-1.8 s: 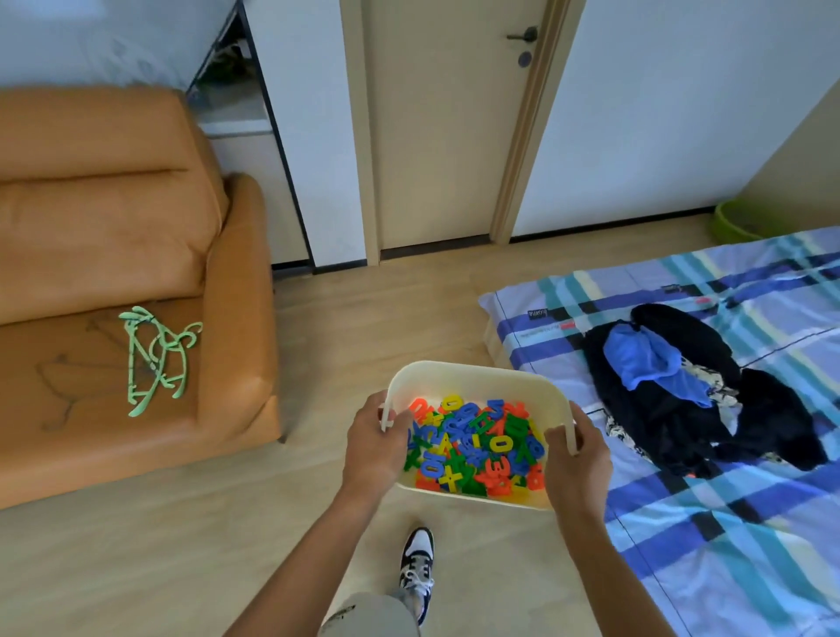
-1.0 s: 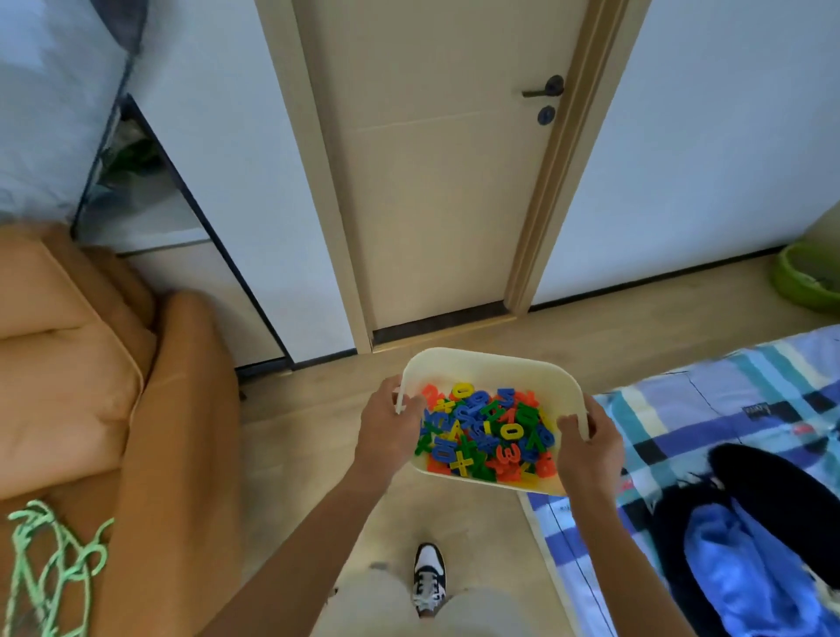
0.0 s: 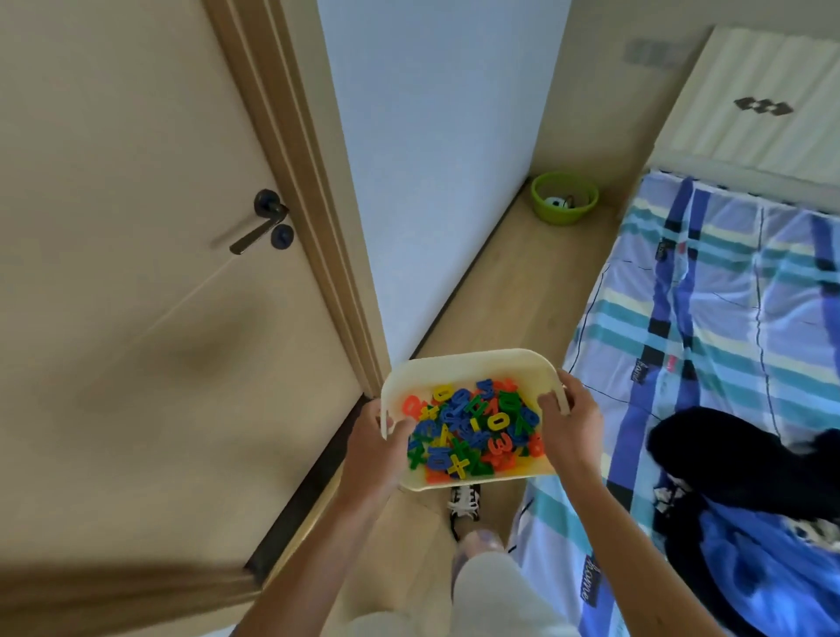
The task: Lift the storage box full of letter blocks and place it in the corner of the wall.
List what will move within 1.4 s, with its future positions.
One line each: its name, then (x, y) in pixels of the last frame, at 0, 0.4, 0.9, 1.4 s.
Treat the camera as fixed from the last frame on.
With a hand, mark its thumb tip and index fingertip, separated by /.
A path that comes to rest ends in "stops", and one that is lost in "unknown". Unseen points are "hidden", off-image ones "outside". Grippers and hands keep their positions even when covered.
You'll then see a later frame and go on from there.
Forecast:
cream storage box of colored letter blocks: (472, 420) (488, 323) (463, 343) (435, 360)
left hand: (410, 415)/(398, 402) (448, 333)/(441, 333) (441, 364)/(433, 368) (423, 379)/(420, 383)
right hand: (549, 399)/(549, 374) (529, 307)/(531, 291) (483, 325)/(481, 315) (447, 345)/(444, 338)

